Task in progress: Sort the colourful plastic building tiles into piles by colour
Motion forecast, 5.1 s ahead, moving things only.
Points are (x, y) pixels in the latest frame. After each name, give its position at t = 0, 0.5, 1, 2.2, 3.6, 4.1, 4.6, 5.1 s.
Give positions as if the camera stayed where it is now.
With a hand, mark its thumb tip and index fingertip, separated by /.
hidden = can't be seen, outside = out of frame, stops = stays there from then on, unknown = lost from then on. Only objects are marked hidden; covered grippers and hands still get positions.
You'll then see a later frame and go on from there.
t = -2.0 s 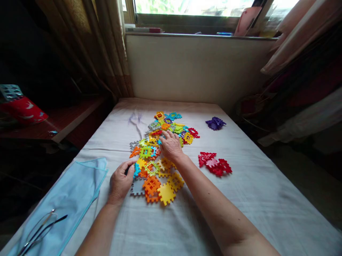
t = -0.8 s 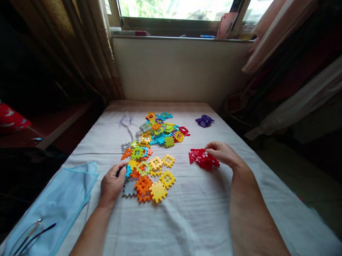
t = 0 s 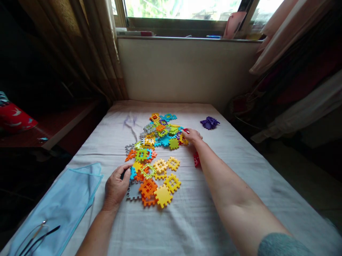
red plastic tile: (186, 132) (175, 151) (175, 153) (208, 147) (205, 153) (205, 153) hidden hidden
red lattice tile: hidden (159, 153) (157, 170) (157, 170) (156, 170) (160, 164) (205, 151) (205, 151)
purple frame tile: hidden (156, 156) (160, 172) stops
right hand: (182, 131)/(186, 130) (156, 164)/(156, 153) (184, 153)/(177, 146) (214, 146)/(210, 146) (156, 173)/(158, 163) (160, 171)/(159, 159) (204, 154)/(203, 147) (202, 150)/(202, 144)

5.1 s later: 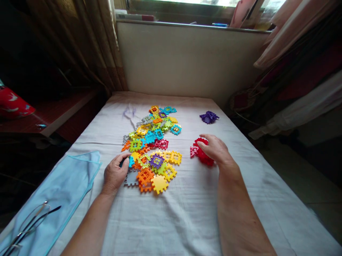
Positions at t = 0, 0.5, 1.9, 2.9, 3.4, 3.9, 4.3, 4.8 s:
red plastic tile: (162, 144) (161, 145) (163, 144) (201, 142) stops
right hand: (199, 142)/(200, 137) (163, 149)/(161, 145) (167, 142)/(165, 143) (205, 138)/(202, 138) (170, 150)/(166, 150) (164, 148)/(159, 141) (164, 147)/(161, 143) (162, 147)/(158, 145)

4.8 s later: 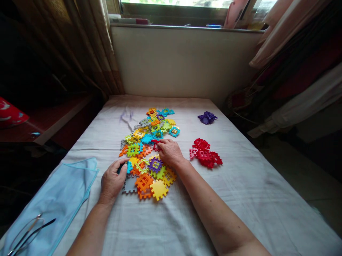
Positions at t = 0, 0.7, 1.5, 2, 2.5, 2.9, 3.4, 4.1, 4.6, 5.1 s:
red plastic tile: (157, 144) (202, 143) (199, 144) (201, 144) (201, 144) hidden hidden hidden hidden hidden
red open frame tile: hidden (158, 147) (158, 147) (158, 147) (161, 148) (189, 139) hidden hidden hidden hidden
pile of red tiles: (206, 154) (206, 154) (206, 154) (206, 154) (206, 154) (206, 154) (203, 152) (215, 134) (220, 134) (224, 135)
right hand: (160, 151)/(157, 148) (205, 141)/(204, 141) (205, 144)/(201, 144) (161, 154)/(159, 147) (161, 155)/(161, 155) (187, 144)/(187, 144) (192, 157)/(195, 144) (204, 138)/(204, 135) (204, 133)/(204, 127) (207, 133)/(207, 132)

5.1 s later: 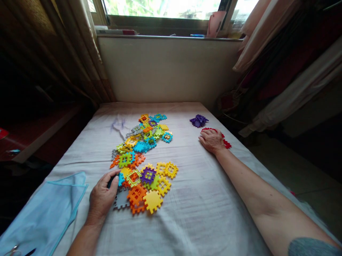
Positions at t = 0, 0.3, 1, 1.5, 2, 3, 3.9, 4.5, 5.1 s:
yellow window tile: (163, 186) (163, 186) (163, 186) (163, 186) (166, 180) (172, 168) (187, 150) stops
purple frame tile: (148, 176) (148, 176) (148, 176) (148, 176) (143, 171) (147, 158) stops
left hand: (116, 178)/(119, 172) (116, 177)/(119, 172) (116, 178)/(120, 172) (127, 183)/(129, 175) (156, 193)/(158, 183) (119, 174)/(115, 165) (91, 156)/(94, 153) (79, 161)/(87, 155) (81, 160)/(88, 155)
right hand: (200, 137)/(200, 135) (205, 140)/(211, 134) (201, 140)/(203, 133) (175, 164)/(172, 160) (172, 176)/(170, 168) (173, 173)/(170, 166) (193, 148)/(190, 154) (194, 149)/(192, 149) (176, 162)/(173, 153)

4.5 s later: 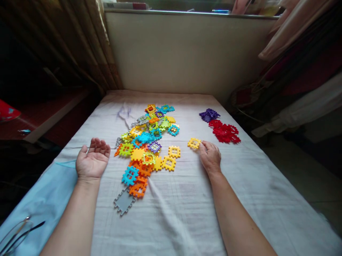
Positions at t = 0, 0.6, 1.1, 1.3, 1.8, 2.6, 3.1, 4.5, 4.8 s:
yellow window tile: (174, 151) (174, 151) (174, 151) (174, 151) (175, 153) (194, 144) (193, 144) hidden hidden
yellow window tile: (169, 164) (169, 164) (169, 164) (169, 164) (169, 164) (169, 164) (169, 164) (192, 148) (191, 148)
right hand: (201, 146)/(199, 145) (181, 157)/(179, 148) (178, 158)/(175, 151) (178, 159)/(176, 148) (177, 158)/(176, 150) (197, 149)/(200, 144) (187, 152)/(185, 150) (190, 152)/(193, 146) (190, 150)/(190, 146)

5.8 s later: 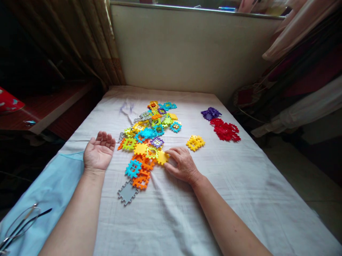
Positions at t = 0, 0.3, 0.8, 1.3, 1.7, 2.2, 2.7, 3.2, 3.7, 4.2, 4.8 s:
solid yellow tile: (162, 157) (176, 148) (197, 142) (197, 142) (197, 142) (197, 142) (197, 142) (197, 142) (197, 142) hidden hidden
yellow lattice tile: hidden hidden hidden hidden hidden hidden (163, 140) (163, 140) (166, 140) (197, 141) (195, 142)
lime green frame tile: (152, 153) (152, 153) (152, 153) (155, 153) (163, 157) (169, 149) (170, 146) (170, 146) (172, 147) stops
purple frame tile: (157, 142) (157, 142) (157, 142) (158, 143) (165, 140) (165, 140) (168, 134) stops
left hand: (94, 137)/(98, 133) (94, 136)/(99, 134) (97, 136)/(103, 133) (123, 136)/(128, 133) (136, 141)/(138, 134) (150, 153)/(148, 138) (147, 151)/(149, 141) (147, 150)/(149, 142) (147, 150)/(149, 143) (146, 149)/(148, 142) (140, 146)/(142, 142)
right hand: (165, 164)/(164, 154) (178, 153)/(180, 145) (199, 144)/(204, 139) (199, 144)/(198, 138) (159, 164)/(157, 154) (166, 156)/(166, 157) (165, 147)/(168, 144) (163, 145)/(169, 140) (164, 146)/(169, 143) (201, 142)/(206, 141) (198, 136)/(200, 133)

